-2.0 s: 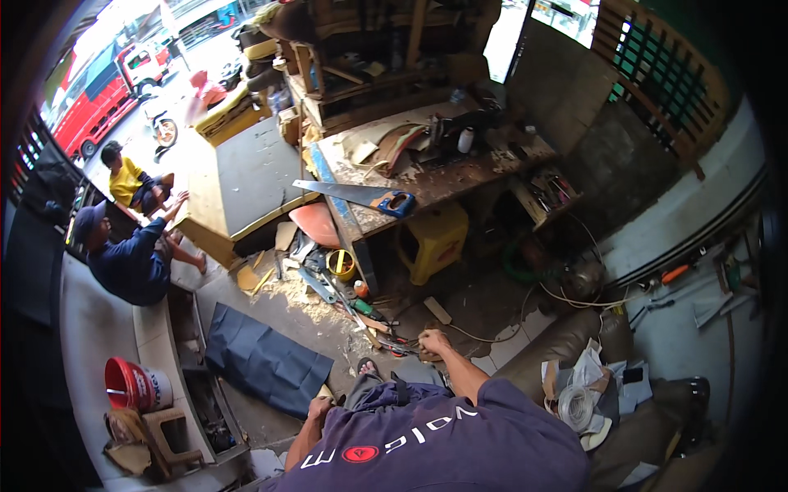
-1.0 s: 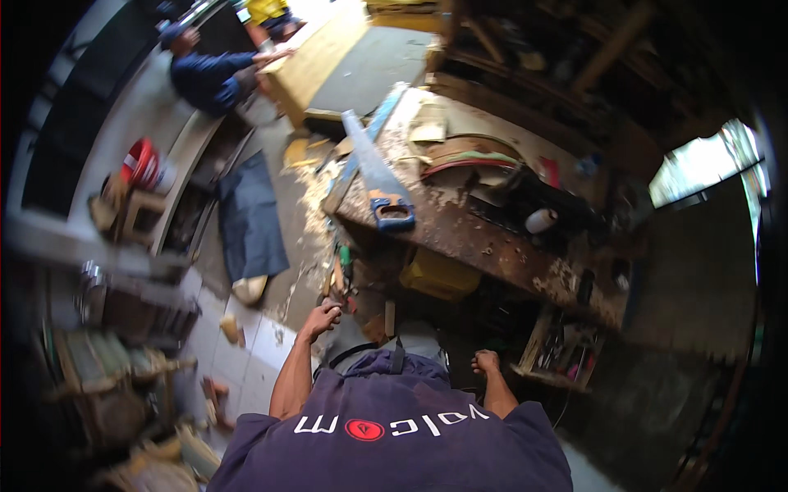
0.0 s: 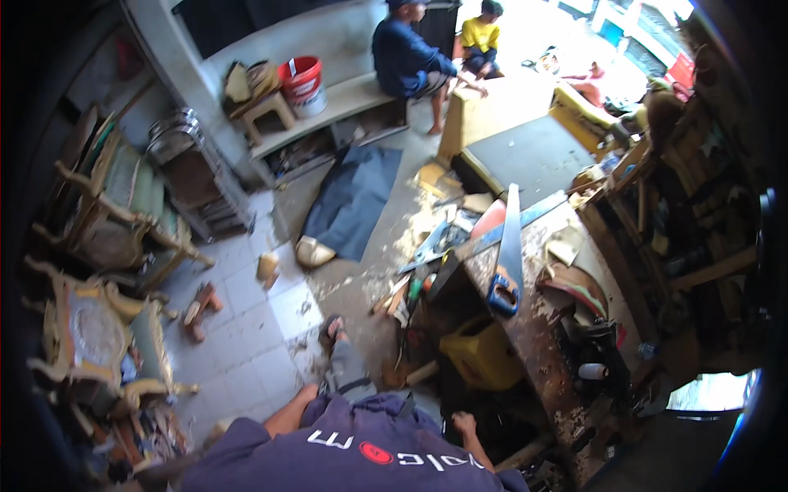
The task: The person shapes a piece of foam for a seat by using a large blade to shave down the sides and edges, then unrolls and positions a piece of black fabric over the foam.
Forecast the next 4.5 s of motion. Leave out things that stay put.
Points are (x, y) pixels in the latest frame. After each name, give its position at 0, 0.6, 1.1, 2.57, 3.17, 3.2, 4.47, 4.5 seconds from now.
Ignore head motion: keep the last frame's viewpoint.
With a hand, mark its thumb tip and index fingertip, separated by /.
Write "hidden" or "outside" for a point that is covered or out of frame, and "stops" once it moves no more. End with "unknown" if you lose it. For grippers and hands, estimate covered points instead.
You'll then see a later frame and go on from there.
left hand: (323, 394)/(320, 390) (308, 344)/(303, 347) (278, 342)/(275, 346) (215, 284)/(214, 290) (237, 307)/(236, 311) (238, 308)/(237, 313) (278, 333)/(278, 336) (282, 333)/(282, 336)
right hand: (451, 415)/(455, 412) (391, 341)/(396, 346) (379, 339)/(387, 339) (300, 320)/(304, 314) (299, 323)/(316, 328) (300, 323)/(317, 327) (335, 360)/(330, 370) (337, 357)/(333, 366)

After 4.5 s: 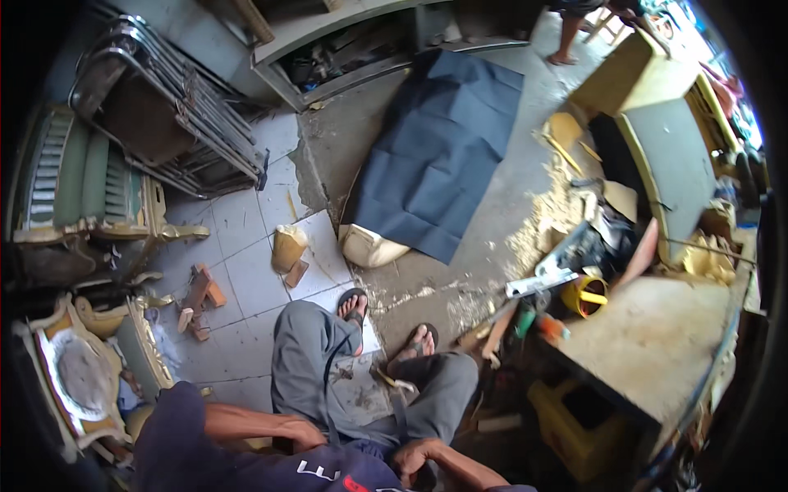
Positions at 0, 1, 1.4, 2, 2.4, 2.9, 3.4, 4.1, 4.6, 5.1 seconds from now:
cream foam seat: (371, 247) (371, 247) (371, 247) (371, 247) (371, 247) (371, 247) (371, 247) (371, 247) (398, 276) (403, 282)
yellowish foam offcut: (288, 247) (404, 264) (476, 273) (510, 216) (510, 216) (517, 189) (447, 270) (595, 271) hidden hidden
left hand: (318, 451)/(317, 446) (270, 220)/(257, 217) (387, 262)/(389, 224) (358, 295)/(347, 286) (357, 296)/(348, 293) (352, 308)/(344, 303) (337, 325)/(332, 320) (329, 279)/(333, 283) (368, 272)/(380, 269) (372, 233)/(371, 241)
right hand: (409, 483)/(399, 484) (373, 359)/(374, 343) (368, 354)/(367, 340) (362, 363)/(360, 349) (488, 254)/(497, 242) (521, 208)/(526, 194) (450, 287)/(463, 283) (531, 261)/(538, 255) (458, 251)/(441, 251) (480, 252)/(475, 251)

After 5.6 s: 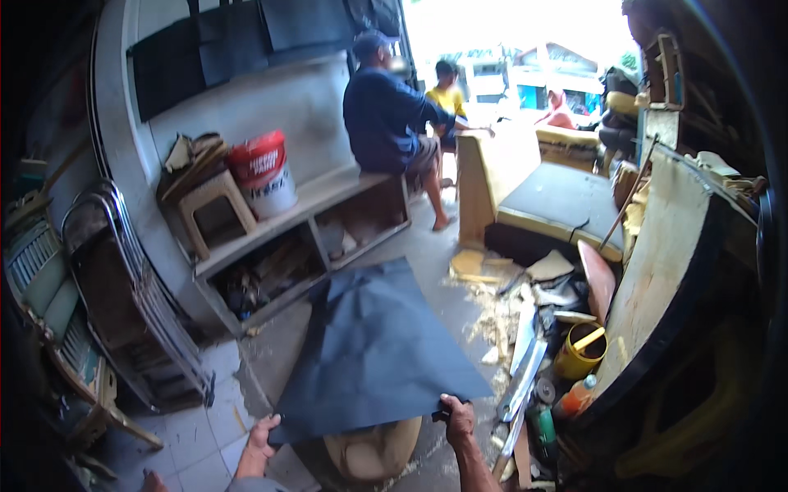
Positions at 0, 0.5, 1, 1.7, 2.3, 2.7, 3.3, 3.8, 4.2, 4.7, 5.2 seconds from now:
black fabric sheet: (372, 354) (369, 395) (372, 381) (376, 400) (376, 404) (374, 406) (365, 417) (377, 420) (366, 401) (354, 378) (359, 378)
left hand: (278, 416)/(288, 410) (268, 463)/(279, 458) (305, 405)/(307, 405) (324, 441)/(336, 443) (324, 451)/(331, 449) (314, 453)/(317, 453) (311, 459)/(311, 465) (360, 382)/(353, 360) unknown
right hand: (444, 395)/(444, 395) (449, 474)/(445, 477) (425, 401)/(431, 397) (428, 428)/(438, 429) (443, 436)/(447, 441) (444, 432)/(445, 437) (435, 439)/(439, 439) (450, 449)/(453, 450) (433, 406)/(439, 397) (342, 316)/(353, 311) (348, 335)/(351, 321)

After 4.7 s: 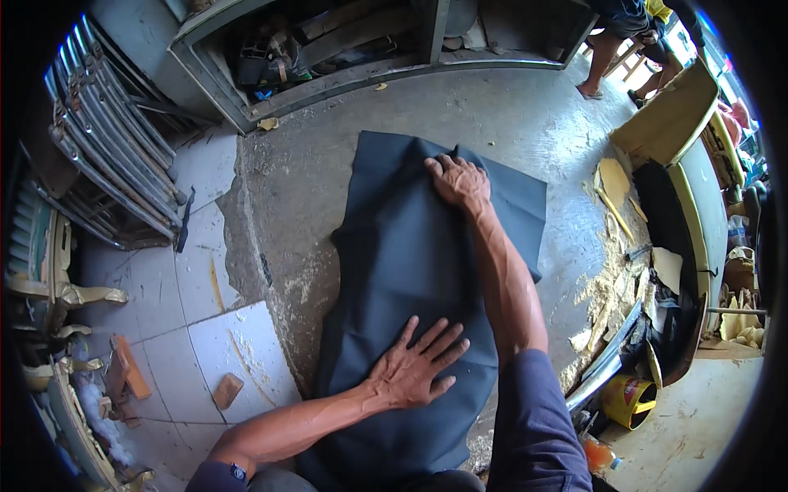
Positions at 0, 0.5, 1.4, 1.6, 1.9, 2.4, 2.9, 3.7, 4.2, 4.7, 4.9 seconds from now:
black fabric sheet: (416, 295) (425, 303) (415, 330) (415, 336) (406, 350) (397, 363) (409, 353) (410, 318) (414, 332) (413, 340) (421, 311)
left hand: (455, 382)/(468, 344) (454, 376)/(468, 339) (323, 327)/(318, 323) (330, 328)/(323, 324) (295, 327)/(294, 324) (263, 319)/(273, 325) (301, 341)/(315, 342) (322, 339)/(317, 334) (387, 317)/(391, 289) (445, 348)/(454, 311) (450, 357)/(458, 319)
right hand: (434, 163)/(450, 157) (434, 206)/(447, 180) (478, 370)/(476, 373) (486, 371)/(475, 375) (489, 386)/(485, 388) (514, 398)/(508, 399) (491, 401)/(485, 395) (463, 394)/(465, 388) (464, 403)/(467, 397) (455, 313)/(468, 285) (429, 218)/(441, 193)

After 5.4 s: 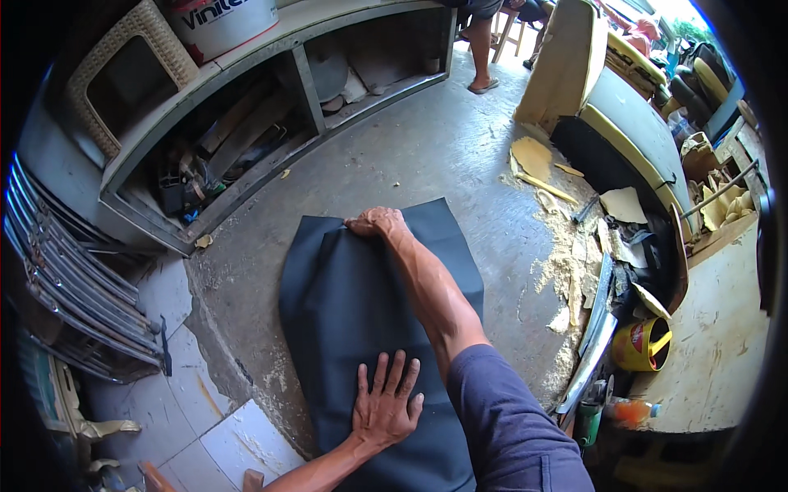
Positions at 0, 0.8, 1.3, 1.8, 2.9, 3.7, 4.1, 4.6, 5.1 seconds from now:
black fabric sheet: (376, 338) (395, 382) (392, 372) (393, 368) (393, 398) (390, 386) (400, 368) (376, 371) (398, 379)
left hand: (418, 400)/(415, 362) (366, 392)/(358, 364) (311, 402)/(324, 398) (312, 392)/(327, 387) (298, 430)/(314, 419) (313, 430)/(326, 427) (332, 422)/(331, 417) (314, 421)/(318, 417) (307, 408)/(292, 399)
right hand: (345, 215)/(362, 220) (440, 381)/(452, 352) (474, 411)/(464, 412) (473, 392)/(467, 394) (493, 413)/(479, 405) (488, 415)/(482, 412) (475, 413)/(469, 411) (456, 412)/(449, 412) (475, 421)/(471, 421)

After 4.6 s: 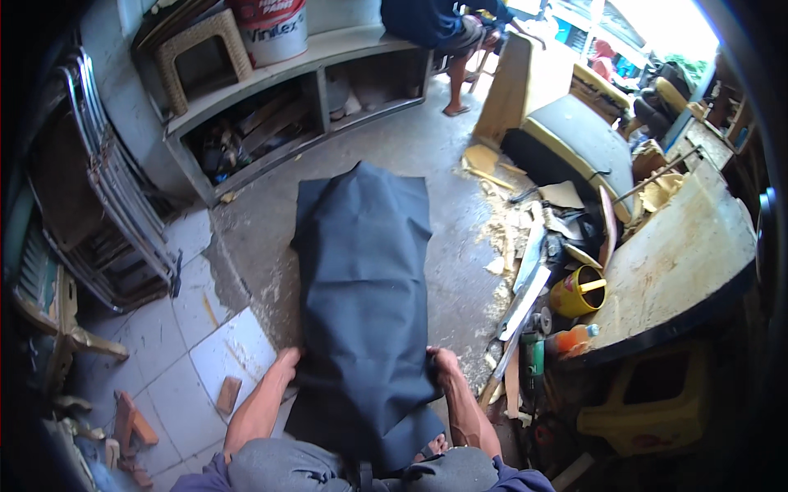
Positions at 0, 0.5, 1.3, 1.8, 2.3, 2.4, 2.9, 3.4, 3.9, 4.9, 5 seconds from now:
black fabric sheet: (363, 307) (380, 316) (373, 281) (366, 273) (368, 266) (362, 268) (365, 279) (377, 299) (375, 306) (374, 318) (375, 318)
left hand: (305, 352)/(308, 352) (303, 329)/(292, 322) (405, 295)/(395, 268) (403, 297)/(394, 270) (406, 295)/(398, 267) (402, 296)/(393, 266) (405, 292)/(395, 264) (353, 304)/(348, 285) (308, 336)/(305, 340) (291, 335)/(303, 334) (290, 334)/(302, 331)
right hand: (426, 350)/(421, 351) (442, 359)/(439, 361) (358, 224)/(363, 209) (362, 178)/(372, 184) (367, 174)/(374, 185) (362, 174)/(369, 187) (359, 213)/(362, 195) (410, 298)/(420, 281) (439, 341)/(436, 348) (455, 346)/(452, 340) (460, 346)/(457, 339)

